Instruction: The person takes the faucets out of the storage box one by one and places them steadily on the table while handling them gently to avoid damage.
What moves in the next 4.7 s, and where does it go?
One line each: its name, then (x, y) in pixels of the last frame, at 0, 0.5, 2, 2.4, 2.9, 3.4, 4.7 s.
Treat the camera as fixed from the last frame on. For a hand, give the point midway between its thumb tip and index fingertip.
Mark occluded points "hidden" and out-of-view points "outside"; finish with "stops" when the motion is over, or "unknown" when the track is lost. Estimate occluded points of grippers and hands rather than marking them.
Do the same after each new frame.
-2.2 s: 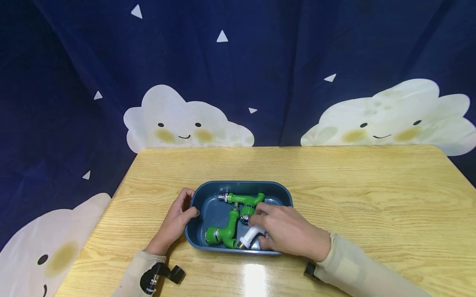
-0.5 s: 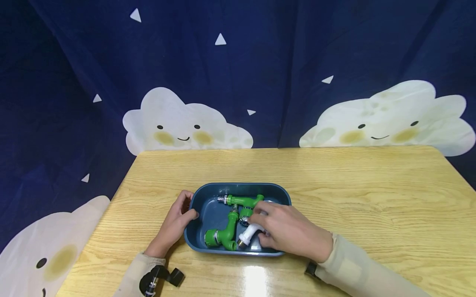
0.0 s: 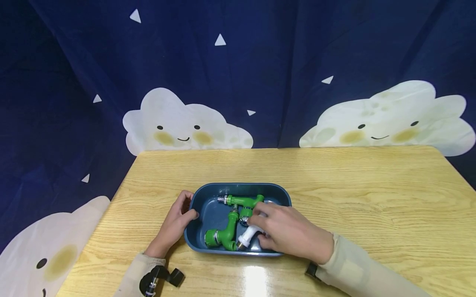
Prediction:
white faucet: (256, 229) (256, 227) (259, 224) (260, 223) (261, 222) (262, 220) (264, 216)
right hand: (256, 229) (257, 227) (260, 224) (261, 223) (262, 221) (263, 220) (264, 218)

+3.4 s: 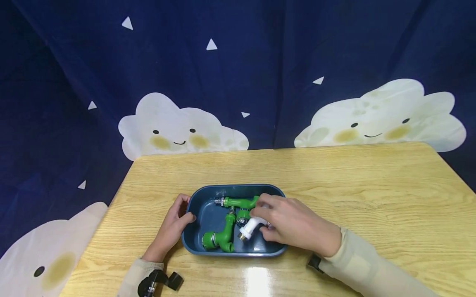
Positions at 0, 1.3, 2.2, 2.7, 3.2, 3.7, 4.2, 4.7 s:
white faucet: (258, 220) (261, 217) (261, 215) (262, 213) (263, 211) stops
right hand: (259, 221) (260, 218) (262, 216) (263, 213) (264, 212) stops

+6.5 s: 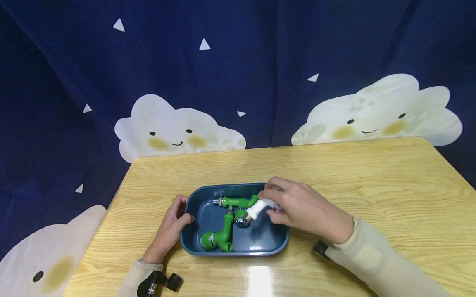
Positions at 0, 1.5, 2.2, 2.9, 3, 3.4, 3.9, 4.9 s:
white faucet: (266, 203) (269, 198) (270, 196) (271, 194) (271, 194) (272, 193) (274, 192) (276, 189)
right hand: (267, 203) (271, 199) (271, 197) (272, 196) (273, 195) (273, 195) (274, 194) (276, 191)

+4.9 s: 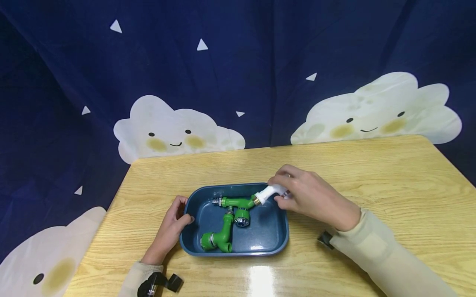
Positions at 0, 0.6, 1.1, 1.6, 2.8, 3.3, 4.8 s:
white faucet: (275, 189) (276, 186) (277, 186) (278, 184) (281, 181) (283, 180) (285, 178)
right hand: (275, 191) (277, 189) (278, 188) (279, 187) (282, 184) (283, 183) (287, 180)

